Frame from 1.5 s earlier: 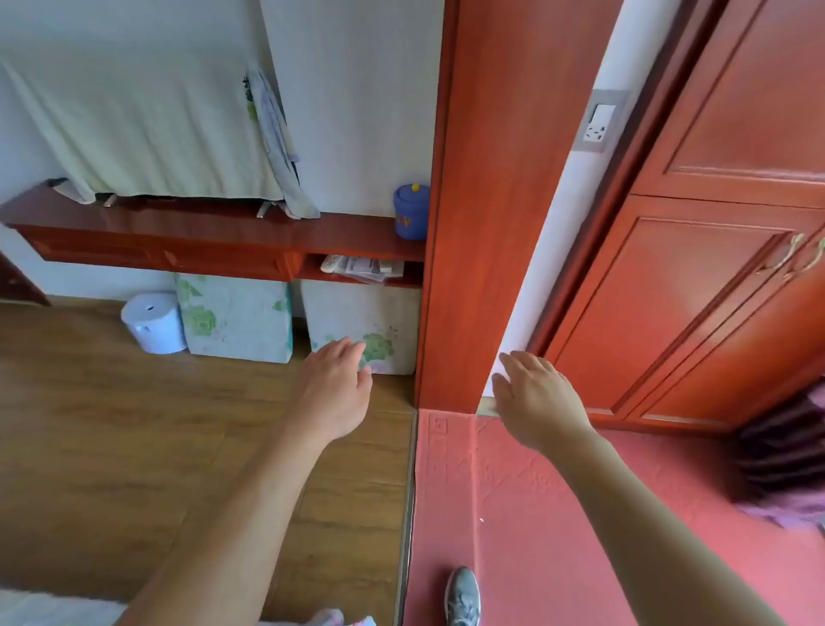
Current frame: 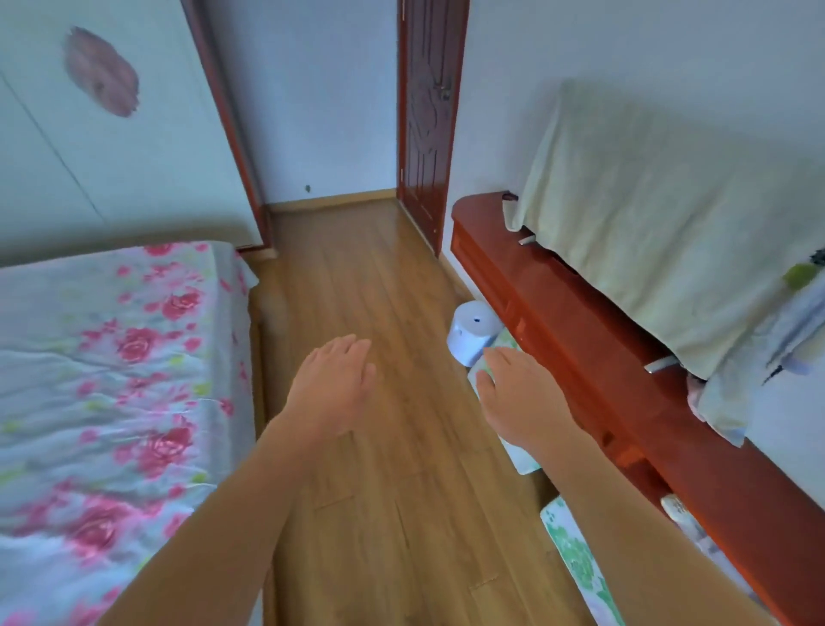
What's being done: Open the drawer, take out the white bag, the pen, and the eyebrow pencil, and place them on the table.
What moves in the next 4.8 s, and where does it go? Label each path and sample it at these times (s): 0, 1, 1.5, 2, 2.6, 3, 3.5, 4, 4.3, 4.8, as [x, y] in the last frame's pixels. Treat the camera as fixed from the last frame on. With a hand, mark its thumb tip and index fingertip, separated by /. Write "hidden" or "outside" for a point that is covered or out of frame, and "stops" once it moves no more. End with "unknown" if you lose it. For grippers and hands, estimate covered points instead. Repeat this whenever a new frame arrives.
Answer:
left hand: [371, 357]/[368, 333] [242, 217]/[240, 210] [243, 169]/[245, 164] [301, 131]/[306, 128] [359, 129]/[372, 128] [386, 145]/[402, 144] [408, 160]/[422, 159] [442, 173]/[455, 174] [455, 197]/[465, 197] [458, 252]/[460, 250]
right hand: [488, 370]/[491, 381] [306, 209]/[312, 205] [295, 168]/[303, 167] [343, 139]/[348, 148] [380, 147]/[390, 156] [397, 166]/[409, 177] [428, 182]/[436, 195] [456, 197]/[468, 207] [468, 217]/[484, 226] [468, 266]/[481, 282]

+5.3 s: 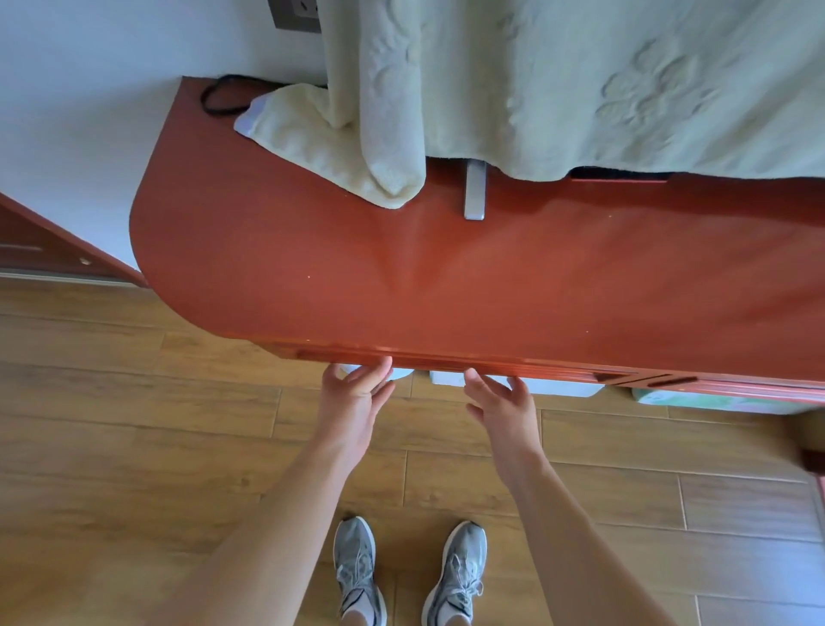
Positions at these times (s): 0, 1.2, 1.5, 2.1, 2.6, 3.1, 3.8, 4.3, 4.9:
red wooden drawer: [445, 361] [457, 472] [457, 542] [452, 576] [455, 603] stops
white pouch with snap flap: hidden [369, 415] [369, 415] [369, 415] [369, 415] [369, 415] [369, 415] [378, 424] [366, 472]
left hand: [391, 359]/[360, 352] [383, 486]/[357, 471] [379, 563]/[352, 548] [375, 604]/[345, 584] outside/[364, 582] outside/[355, 577] [365, 428]/[352, 379] [373, 437]/[355, 380] [372, 473]/[347, 377]
right hand: [461, 370]/[485, 371] [465, 489]/[492, 468] [469, 561]/[500, 530] [465, 601]/[504, 564] outside/[540, 596] outside/[556, 619] [461, 344]/[483, 286] [486, 337]/[480, 297] [489, 340]/[481, 294]

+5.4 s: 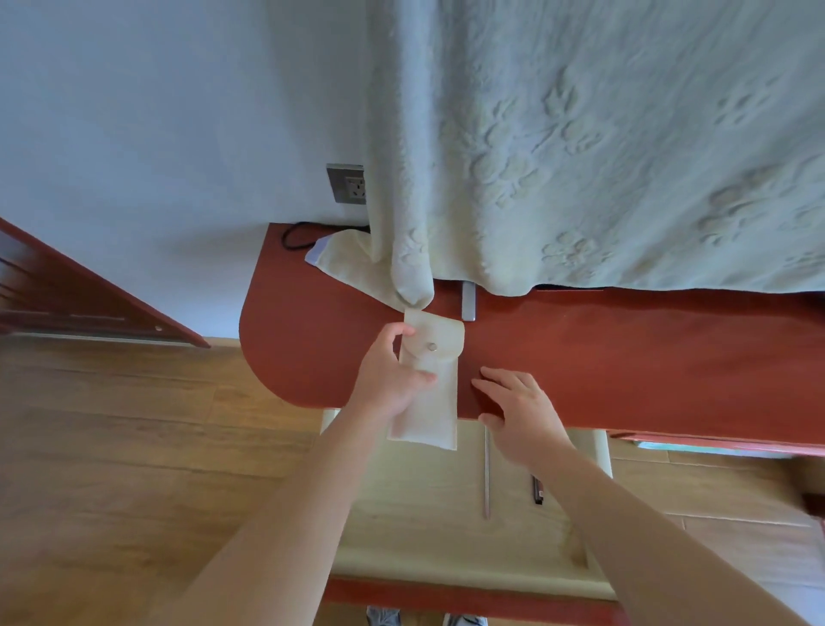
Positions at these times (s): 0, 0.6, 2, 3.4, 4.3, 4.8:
white pouch with snap flap: [429, 381] [423, 353] stops
thin pink pencil: [487, 470] [487, 470] [487, 470] [492, 451] [511, 460] [510, 390]
black pen: [536, 489] [536, 489] [536, 489] [534, 455] [571, 463] [558, 381]
left hand: [435, 377]/[419, 331] [427, 353]/[410, 313] [499, 465]/[486, 442] [487, 469]/[493, 457] [505, 477]/[512, 459] [510, 389]/[510, 373]
right hand: [484, 410]/[475, 374] [483, 410]/[474, 372] [532, 463]/[539, 437] [535, 467]/[539, 441] [571, 484]/[567, 471] [558, 396]/[561, 372]

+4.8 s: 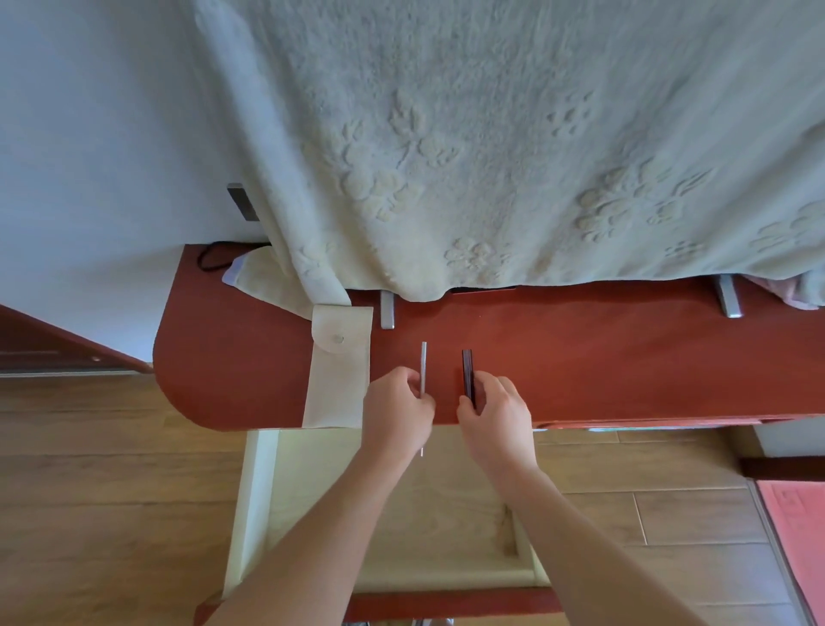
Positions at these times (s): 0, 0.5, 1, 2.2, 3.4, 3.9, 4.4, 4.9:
red wooden drawer: [402, 605] [402, 605] [402, 605] [402, 605] [402, 605] [387, 607] [385, 568] [383, 492]
thin pink pencil: [423, 394] [433, 370] [432, 371] [437, 372] stops
black pen: [469, 381] [471, 355] [470, 356] [461, 360] [461, 370] stops
left hand: [421, 393]/[422, 377] [433, 365]/[427, 348] [433, 366]/[426, 348] [433, 369]/[416, 347] [397, 534]/[376, 471] [343, 623]/[340, 589] [348, 569]/[316, 499] [350, 486]/[278, 411]
right hand: [468, 395]/[472, 372] [471, 369]/[473, 364] [467, 369]/[473, 361] [458, 374]/[473, 352] [448, 533]/[474, 480] [448, 619]/[453, 591] [446, 566]/[459, 522] [436, 482]/[484, 404]

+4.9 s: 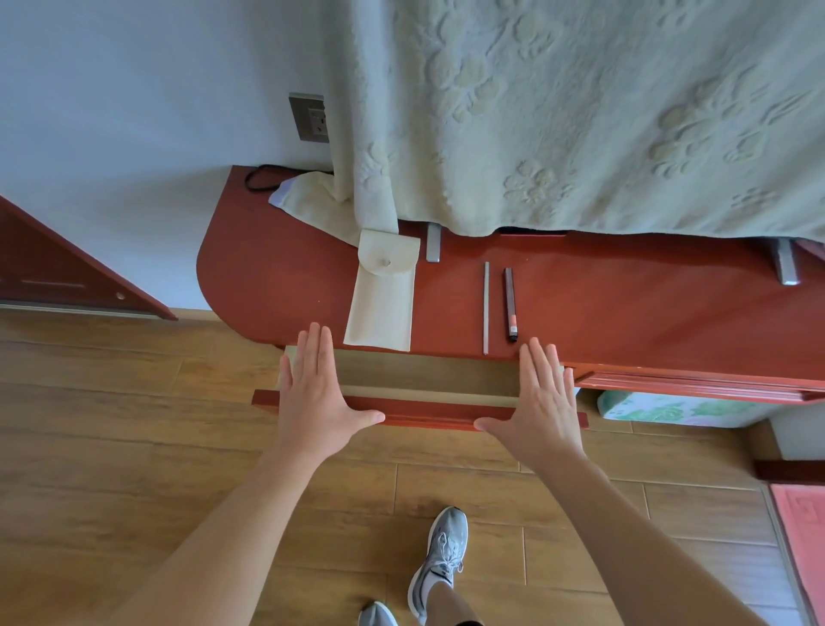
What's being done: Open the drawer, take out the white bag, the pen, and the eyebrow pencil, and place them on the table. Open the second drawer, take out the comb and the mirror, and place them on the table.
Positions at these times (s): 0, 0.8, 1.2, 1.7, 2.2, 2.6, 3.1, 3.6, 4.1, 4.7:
red wooden drawer: [420, 414] [430, 368] stops
left hand: [386, 407]/[321, 324] [384, 355]/[331, 332] [382, 353]/[332, 333] [375, 373]/[329, 317] [390, 377]/[350, 311] [463, 433]/[449, 358] [733, 558]/[683, 446] outside/[820, 396] outside outside
right hand: [473, 412]/[529, 339] [489, 361]/[522, 341] [490, 358]/[521, 341] [488, 376]/[523, 338] [498, 392]/[547, 339] [613, 486]/[650, 426] outside outside outside outside

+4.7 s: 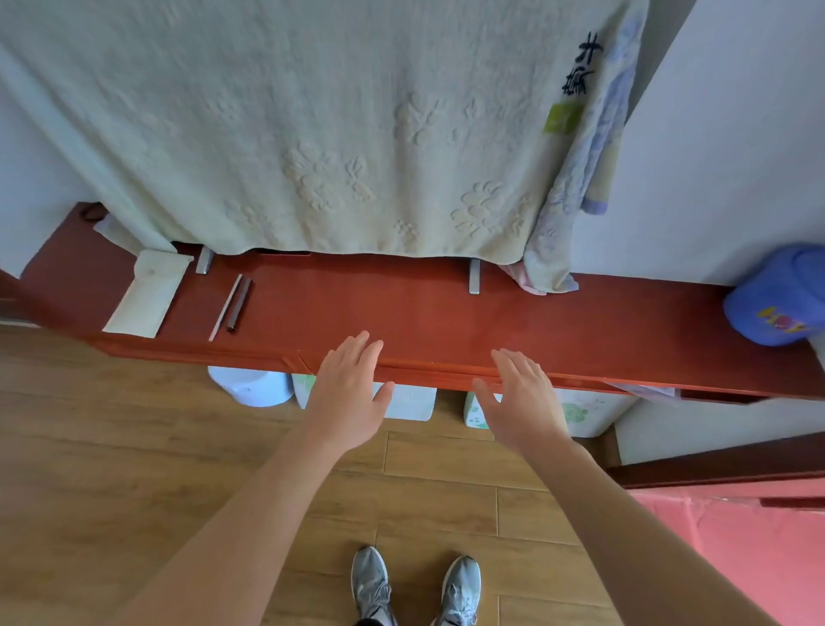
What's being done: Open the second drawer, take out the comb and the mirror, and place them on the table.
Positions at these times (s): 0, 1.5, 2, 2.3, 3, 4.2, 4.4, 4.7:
red wooden drawer: [432, 378] [420, 379] [419, 384] [419, 407] [413, 473] [409, 489] stops
left hand: [389, 376]/[377, 337] [391, 376]/[379, 372] [389, 381]/[377, 380] [387, 414]/[375, 413] [378, 483]/[361, 486] [369, 522]/[348, 491] [360, 505]/[342, 472] [367, 452]/[351, 418]
right hand: [480, 376]/[496, 349] [441, 380]/[448, 383] [444, 383]/[451, 388] [443, 416]/[449, 419] [438, 486]/[446, 491] [447, 524]/[467, 504] [445, 511]/[464, 490] [440, 457]/[459, 442]

